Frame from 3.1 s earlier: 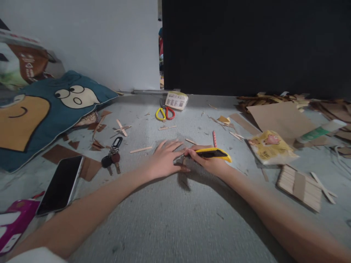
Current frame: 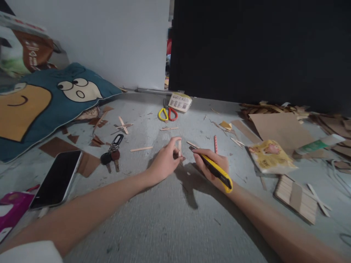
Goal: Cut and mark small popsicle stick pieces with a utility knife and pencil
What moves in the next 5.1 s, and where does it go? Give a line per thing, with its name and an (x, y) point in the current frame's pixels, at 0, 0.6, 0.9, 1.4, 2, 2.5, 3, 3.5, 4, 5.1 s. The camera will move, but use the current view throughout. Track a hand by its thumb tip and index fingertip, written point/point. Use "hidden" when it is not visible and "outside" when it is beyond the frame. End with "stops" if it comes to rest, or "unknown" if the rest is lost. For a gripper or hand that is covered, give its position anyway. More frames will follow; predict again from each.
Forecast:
yellow utility knife: (214, 168) (206, 173) (206, 173) (205, 174) (207, 172) (212, 149) (211, 146) (208, 148) (207, 149) (205, 147)
scored popsicle stick: (179, 148) (180, 147) (180, 147) (180, 147) (181, 152) (182, 152) (183, 159) stops
left hand: (181, 158)/(182, 141) (185, 155)/(182, 141) (183, 157)/(183, 141) (182, 157)/(182, 141) (184, 160)/(185, 144) (187, 164)/(185, 147) (185, 169)/(186, 156) (185, 170)/(186, 156) (185, 169)/(186, 156) (189, 169)/(186, 153)
right hand: (195, 155)/(192, 154) (193, 163)/(186, 157) (193, 163)/(184, 158) (192, 163)/(185, 157) (193, 161)/(188, 156) (197, 145)/(198, 146) (199, 146)/(195, 151) (194, 151)/(191, 153) (194, 152)/(190, 154) (190, 149)/(190, 154)

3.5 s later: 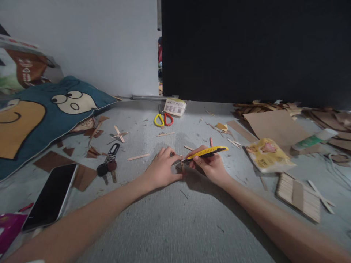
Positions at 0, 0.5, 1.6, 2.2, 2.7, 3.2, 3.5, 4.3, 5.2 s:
yellow utility knife: (205, 153) (205, 154) (203, 151) (204, 150) (204, 149) (208, 176) (209, 175) (206, 174) (205, 177)
right hand: (192, 156)/(190, 158) (191, 157)/(188, 159) (188, 155)/(188, 159) (188, 154)/(191, 159) (188, 150)/(190, 161) (191, 167)/(191, 169) (194, 164)/(187, 165) (190, 165)/(184, 166) (191, 166)/(186, 168)

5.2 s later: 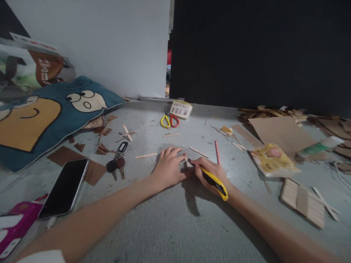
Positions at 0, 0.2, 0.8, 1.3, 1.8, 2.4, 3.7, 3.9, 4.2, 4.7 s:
yellow utility knife: (211, 178) (210, 176) (209, 172) (209, 177) (209, 178) (209, 178) (209, 178) (220, 176) (210, 169) (196, 176)
scored popsicle stick: (186, 160) (187, 159) (186, 159) (186, 160) (187, 160) (187, 160) (188, 160) (187, 162) (184, 158) (177, 161)
left hand: (189, 172)/(188, 159) (189, 172)/(188, 158) (190, 170)/(188, 158) (188, 170)/(189, 156) (188, 169)/(189, 156) (189, 170)/(189, 157) (190, 168)/(189, 157) (193, 170)/(189, 155) (194, 172)/(186, 156) (176, 161)/(172, 160)
right hand: (197, 166)/(191, 167) (196, 165)/(190, 167) (195, 162)/(193, 165) (194, 167)/(193, 167) (194, 166)/(192, 167) (195, 166)/(192, 166) (195, 168)/(193, 169) (205, 160)/(201, 160) (199, 156)/(195, 151) (197, 161)/(183, 154)

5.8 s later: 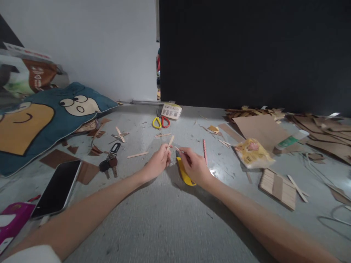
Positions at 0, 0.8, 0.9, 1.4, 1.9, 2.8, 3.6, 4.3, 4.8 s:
scored popsicle stick: (171, 143) (178, 149) (178, 148) (179, 151) (180, 151) (179, 154) (182, 160) (182, 157) (176, 154)
left hand: (171, 149)/(173, 151) (172, 156)/(177, 154) (173, 157)/(177, 155) (173, 157)/(178, 156) (173, 160)/(180, 158) (175, 160)/(183, 154) (175, 156)/(176, 158) (173, 154)/(175, 157) (175, 154)/(174, 149)
right hand: (181, 154)/(177, 153) (179, 157)/(177, 164) (179, 157)/(177, 166) (179, 157)/(180, 166) (180, 159)/(185, 168) (179, 160)/(184, 169) (183, 149)/(181, 153) (180, 146)/(183, 157) (179, 158)/(179, 166)

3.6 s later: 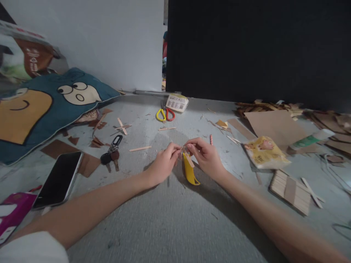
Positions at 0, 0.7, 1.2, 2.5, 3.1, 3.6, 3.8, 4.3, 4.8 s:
scored popsicle stick: (187, 156) (186, 153) (181, 149) (179, 153) (178, 153) (184, 151) (185, 150) stops
left hand: (179, 151)/(180, 153) (177, 149)/(179, 152) (180, 149)/(179, 143) (177, 149)/(181, 152) (180, 147)/(181, 150) (184, 155)/(185, 154) (187, 157)/(184, 156) (188, 156)/(184, 157) (187, 157)/(183, 153)
right hand: (188, 145)/(186, 148) (185, 142)/(187, 152) (183, 154)/(183, 162) (182, 159)/(184, 170) (195, 142)/(192, 143) (187, 145)/(186, 149) stops

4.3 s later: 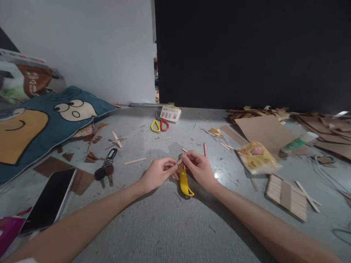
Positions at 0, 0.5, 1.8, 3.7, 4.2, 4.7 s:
yellow utility knife: (184, 180) (184, 180) (184, 179) (173, 178) (165, 175) (158, 170)
scored popsicle stick: (179, 161) (180, 161) (204, 139) stops
whole popsicle stick: (308, 197) (308, 197) hidden hidden (315, 208) (283, 206)
left hand: (183, 167)/(180, 168) (182, 168)/(179, 164) (184, 181)/(192, 181) (171, 172)/(175, 179) (161, 170)/(167, 176) (155, 165)/(162, 170)
right hand: (181, 156)/(182, 161) (183, 155)/(182, 161) (207, 136)/(212, 141) unknown

